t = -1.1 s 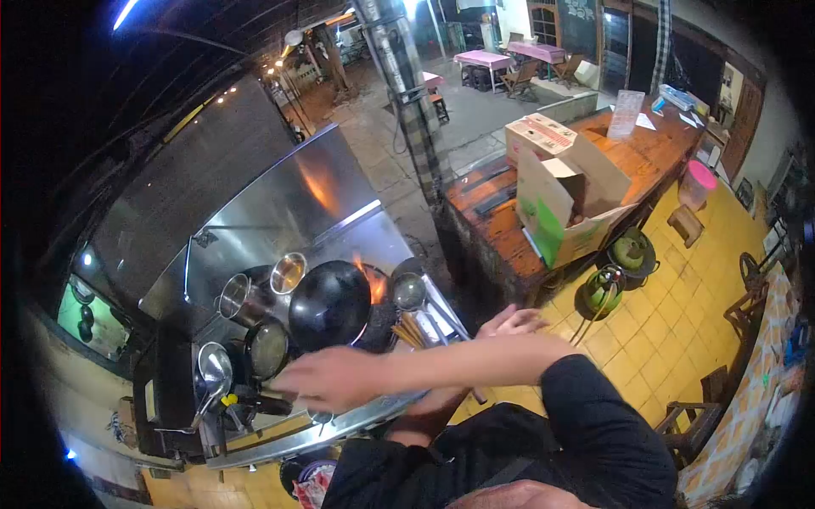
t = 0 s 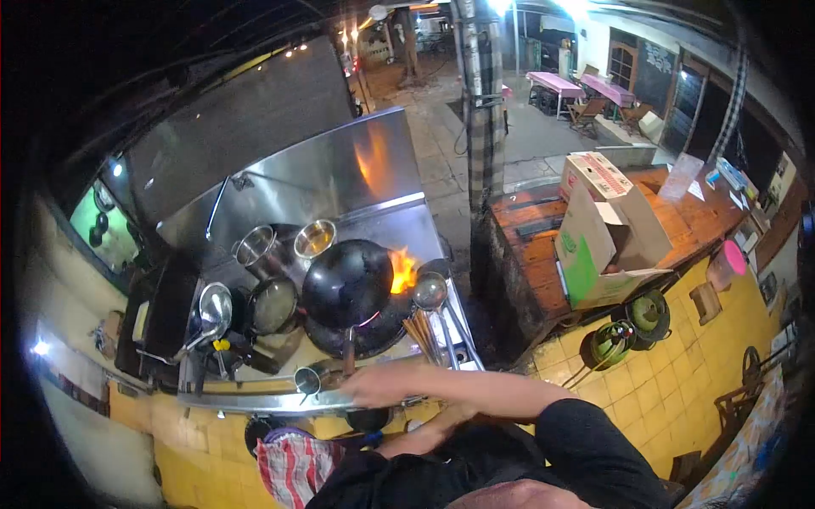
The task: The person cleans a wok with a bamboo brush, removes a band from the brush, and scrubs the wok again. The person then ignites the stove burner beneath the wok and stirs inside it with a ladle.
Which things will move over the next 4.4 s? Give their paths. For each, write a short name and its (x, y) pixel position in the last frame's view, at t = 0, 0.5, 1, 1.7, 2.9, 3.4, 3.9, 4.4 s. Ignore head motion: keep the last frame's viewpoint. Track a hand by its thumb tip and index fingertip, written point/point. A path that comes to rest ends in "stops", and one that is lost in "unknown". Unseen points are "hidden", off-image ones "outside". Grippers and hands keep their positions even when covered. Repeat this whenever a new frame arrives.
long-handled metal ladle: (441, 319) (441, 319) (436, 320) (380, 278) (359, 300) (352, 303) (364, 296) (364, 292)
left hand: (520, 403)/(539, 401) (415, 397)/(427, 396) (345, 390)/(350, 386) (335, 378)/(334, 374) (343, 466)/(347, 472) (363, 501)/(368, 504) (336, 470)/(320, 480) (364, 464)/(339, 476)
right hand: (354, 405)/(342, 396) (451, 392)/(456, 390) (451, 394)/(458, 390) (399, 338)/(403, 317) (387, 339)/(388, 333) (376, 336)/(379, 331) (381, 340)/(382, 339) (378, 335)/(381, 331)

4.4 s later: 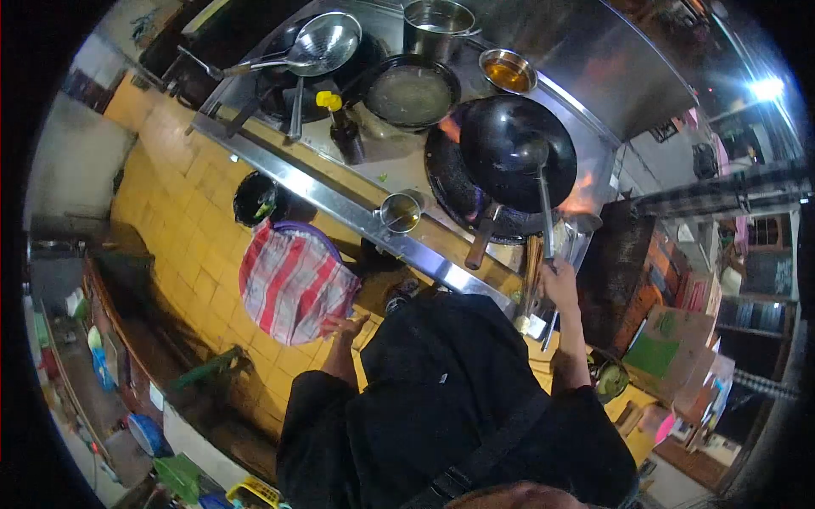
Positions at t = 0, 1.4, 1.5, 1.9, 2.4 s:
long-handled metal ladle: (544, 191) (542, 100) (556, 108) (578, 157) (559, 96)
right hand: (543, 264)/(544, 259) (532, 133)/(530, 138) (549, 148)/(548, 152) (568, 228)/(568, 225) (547, 157)/(549, 150)

